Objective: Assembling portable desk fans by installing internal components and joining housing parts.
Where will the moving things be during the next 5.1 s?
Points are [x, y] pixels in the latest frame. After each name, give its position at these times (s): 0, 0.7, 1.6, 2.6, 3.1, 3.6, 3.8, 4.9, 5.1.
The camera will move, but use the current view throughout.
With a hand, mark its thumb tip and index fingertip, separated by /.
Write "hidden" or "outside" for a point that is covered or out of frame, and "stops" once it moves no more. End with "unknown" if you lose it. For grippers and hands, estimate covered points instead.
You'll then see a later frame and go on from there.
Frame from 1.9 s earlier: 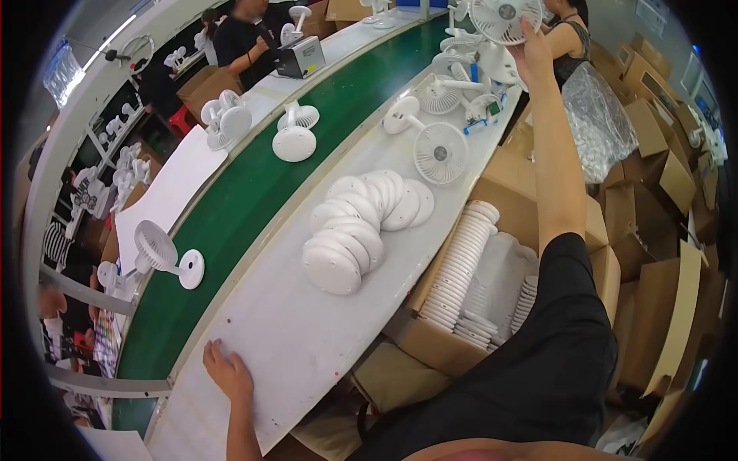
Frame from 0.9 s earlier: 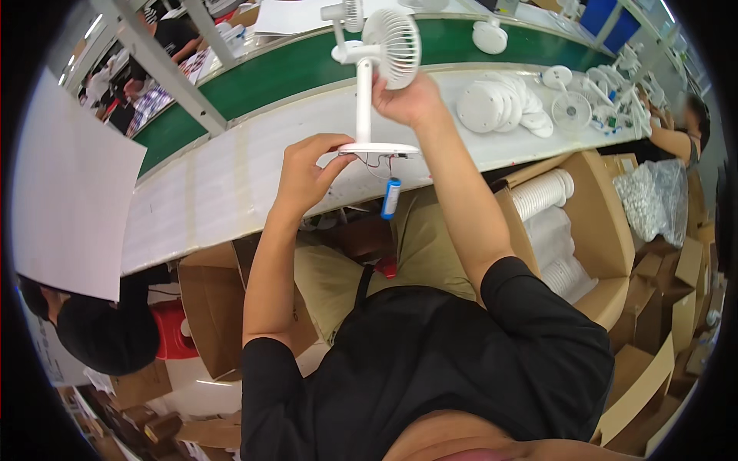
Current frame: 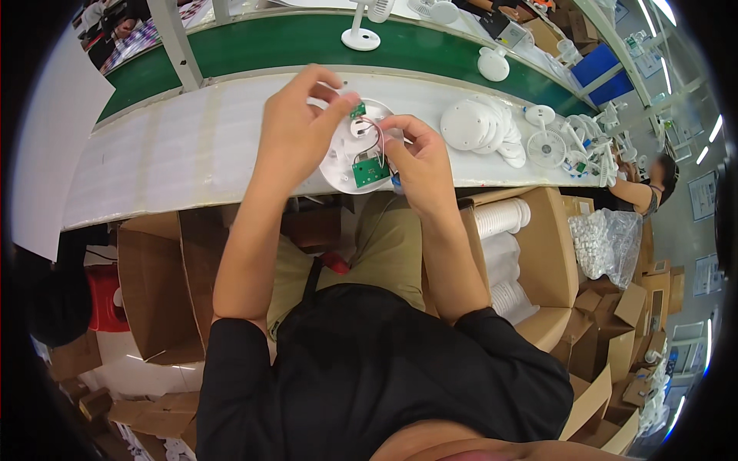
white desk fan: [360, 144] [317, 147] [336, 136] [347, 132] [334, 128] [338, 119] [337, 121] [329, 139] [325, 126]
white round base cover: [461, 126] [461, 126] [461, 126] [461, 126] [461, 126] [461, 126] [461, 126] [423, 177] [371, 162]
blue cylindrical battery: [397, 181] [342, 201] [357, 195] [345, 139] [332, 142] [337, 132] [334, 127] [330, 148] hidden
left hand: [350, 107]/[346, 97] [294, 145]/[290, 135] [309, 146]/[304, 137] [321, 154]/[315, 142] [318, 151]/[310, 143] [312, 144]/[312, 140] [302, 139]/[306, 134] [298, 163]/[285, 129] [305, 166]/[289, 133]
right hand: [386, 140]/[375, 125] [328, 127]/[315, 119] [394, 173]/[394, 155] [371, 146]/[368, 133] [355, 141]/[356, 133] [367, 135]/[371, 118] [466, 126]/[484, 114] [437, 194]/[446, 158] [390, 177]/[403, 136]

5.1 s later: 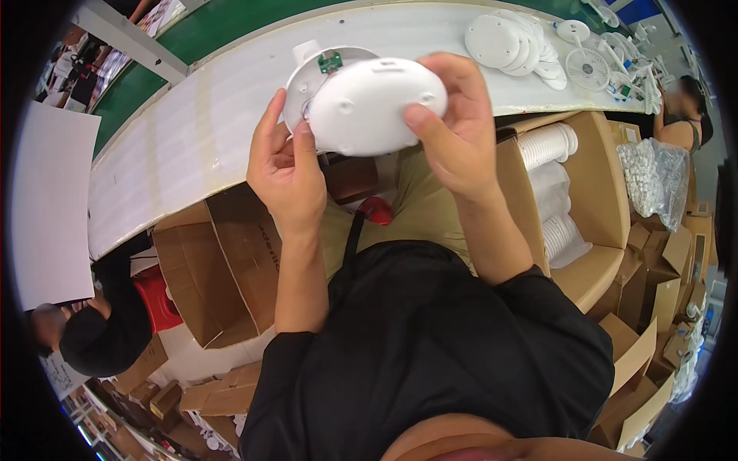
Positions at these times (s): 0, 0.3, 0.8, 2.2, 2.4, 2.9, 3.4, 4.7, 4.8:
white desk fan: [317, 75] [326, 88] [335, 107] [344, 160] [319, 165] [377, 171] [357, 178] [374, 194] [379, 197]
white round base cover: [376, 107] [343, 106] [342, 135] [336, 207] [314, 233] [317, 237] [282, 240] [286, 269] [287, 276]
left hand: [305, 127]/[276, 95] [300, 137]/[274, 104] [305, 159]/[280, 124] [326, 181]/[323, 160] [248, 161]/[283, 157] [201, 212]/[266, 185] [203, 213]/[276, 197] [219, 245]/[295, 236] [203, 243]/[276, 235]
right hand: [406, 121]/[412, 67] [367, 97]/[365, 54] [359, 132]/[361, 76] [337, 193]/[332, 162] [325, 203]/[318, 165] [366, 230]/[329, 163] [327, 267]/[291, 193] [322, 292]/[282, 194] [325, 302]/[283, 192]

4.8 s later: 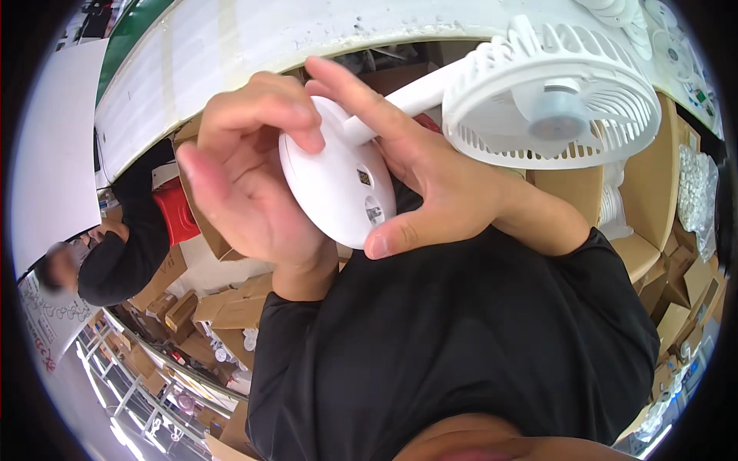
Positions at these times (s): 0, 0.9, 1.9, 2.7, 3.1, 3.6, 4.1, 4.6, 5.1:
white desk fan: [438, 109] [425, 138] [406, 50] hidden hidden hidden hidden hidden hidden
white round base cover: [314, 190] [376, 233] [330, 140] hidden hidden hidden hidden hidden hidden
left hand: [184, 149]/[299, 134] [200, 274]/[327, 164] [234, 85]/[287, 78] outside outside outside outside outside outside
right hand: [361, 234]/[319, 77] [376, 236]/[316, 100] [359, 175]/[301, 76] unknown

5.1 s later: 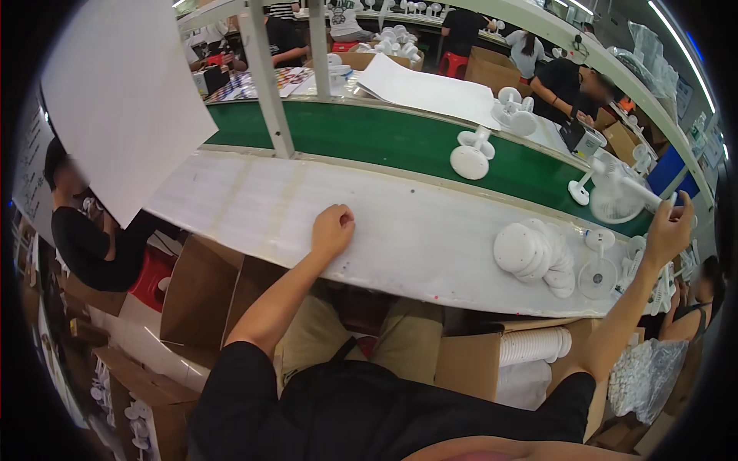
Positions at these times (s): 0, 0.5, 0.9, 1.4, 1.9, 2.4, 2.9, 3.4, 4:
white desk fan: [628, 194] [377, 246] [345, 262] [353, 269] [328, 258] [309, 252] [319, 257] [333, 257] [364, 265]
blue cylindrical battery: hidden hidden hidden [372, 311] [347, 302] [344, 304] [350, 305] [362, 300] [371, 321]
left hand: [349, 227]/[350, 224] [414, 288]/[422, 248] [406, 287]/[410, 247] [352, 268]/[370, 236] [344, 261]/[338, 244] [326, 250]/[322, 240] [329, 251]/[326, 247] [332, 250]/[339, 237] [351, 261]/[353, 249]
right hand: [671, 202]/[679, 191] [438, 233]/[443, 216] [398, 259]/[401, 236] [415, 252]/[418, 226] [377, 256]/[382, 228] [346, 244]/[336, 238] [344, 249]/[336, 244] [357, 236]/[350, 217] [381, 307]/[384, 288]

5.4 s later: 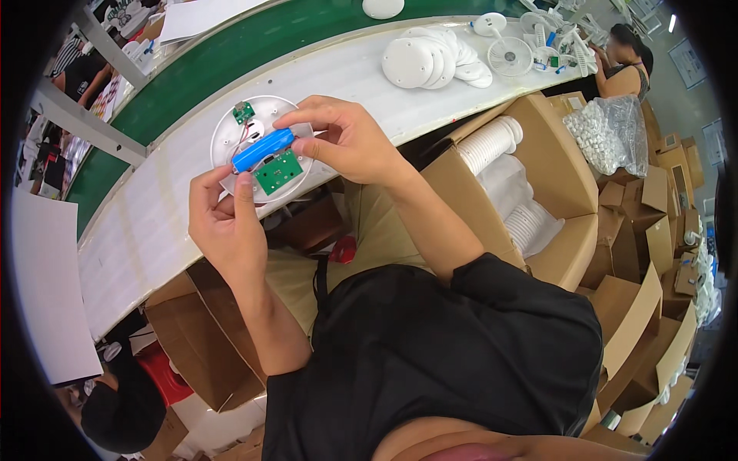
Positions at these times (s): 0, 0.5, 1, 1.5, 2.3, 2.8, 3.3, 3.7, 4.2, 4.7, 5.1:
white desk fan: [261, 144] [260, 150] [253, 160] [244, 168] [254, 182] [266, 192] [267, 197] [283, 201] [308, 237] [308, 234] [320, 234]
white round base cover: [404, 63] [404, 63] [392, 89] [289, 173] [273, 208] [289, 223] [285, 245] [262, 262] [283, 292] [269, 300] [284, 308]
blue cylindrical battery: [263, 150] [259, 155] [254, 165] hidden hidden hidden hidden hidden hidden hidden hidden
left hand: [247, 177]/[233, 170] [235, 188]/[229, 177] [227, 197]/[197, 175] [254, 216]/[222, 194] [263, 244]/[235, 213] [286, 255]/[264, 230] [265, 248]/[272, 225] [195, 229]/[223, 226] [228, 286]/[266, 272] [191, 262]/[235, 258] [219, 294]/[274, 289]
right hand: [294, 156]/[278, 133] [404, 53]/[414, 37] [402, 92]/[402, 67] [317, 156]/[312, 110] [304, 211]/[295, 157] [299, 235]/[281, 187] [303, 261]/[286, 227] [307, 274]/[276, 237] [306, 297]/[265, 246] [305, 303]/[262, 228] [304, 315]/[265, 249]

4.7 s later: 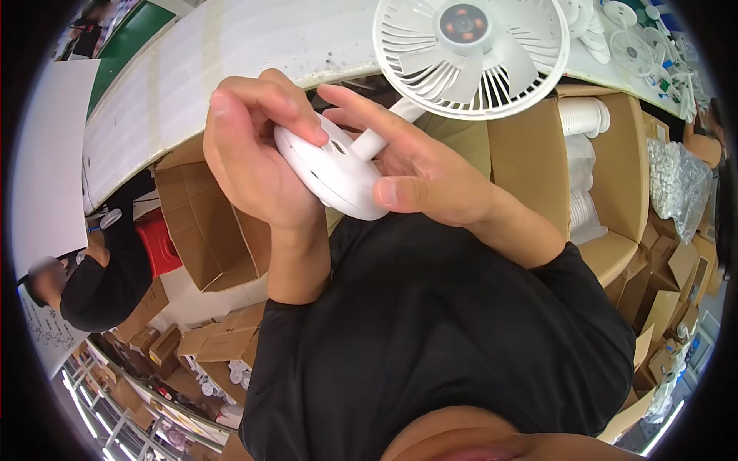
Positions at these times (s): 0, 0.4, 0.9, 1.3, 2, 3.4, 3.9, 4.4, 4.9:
white desk fan: [409, 109] [435, 115] [435, 111] [451, 116] [429, 147] outside outside stops
white desk fan: hidden hidden hidden hidden hidden [661, 62] [661, 62] [655, 59] [688, 75]
white round base cover: [317, 184] [340, 203] [322, 186] [311, 177] [317, 212] outside outside stops
left hand: [214, 105]/[288, 110] [246, 156]/[337, 170] [181, 144]/[298, 150] [193, 121]/[315, 110] [194, 144]/[337, 111] [292, 54]/[293, 51] [287, 57]/[288, 58] [282, 64]/[282, 66] [294, 47]/[296, 46]
right hand: [369, 203]/[332, 88] [357, 219]/[325, 116] [350, 211]/[322, 87] [353, 227]/[330, 69] [356, 248]/[354, 94] outside [661, 70]/[674, 75] [648, 59]/[659, 77] unknown

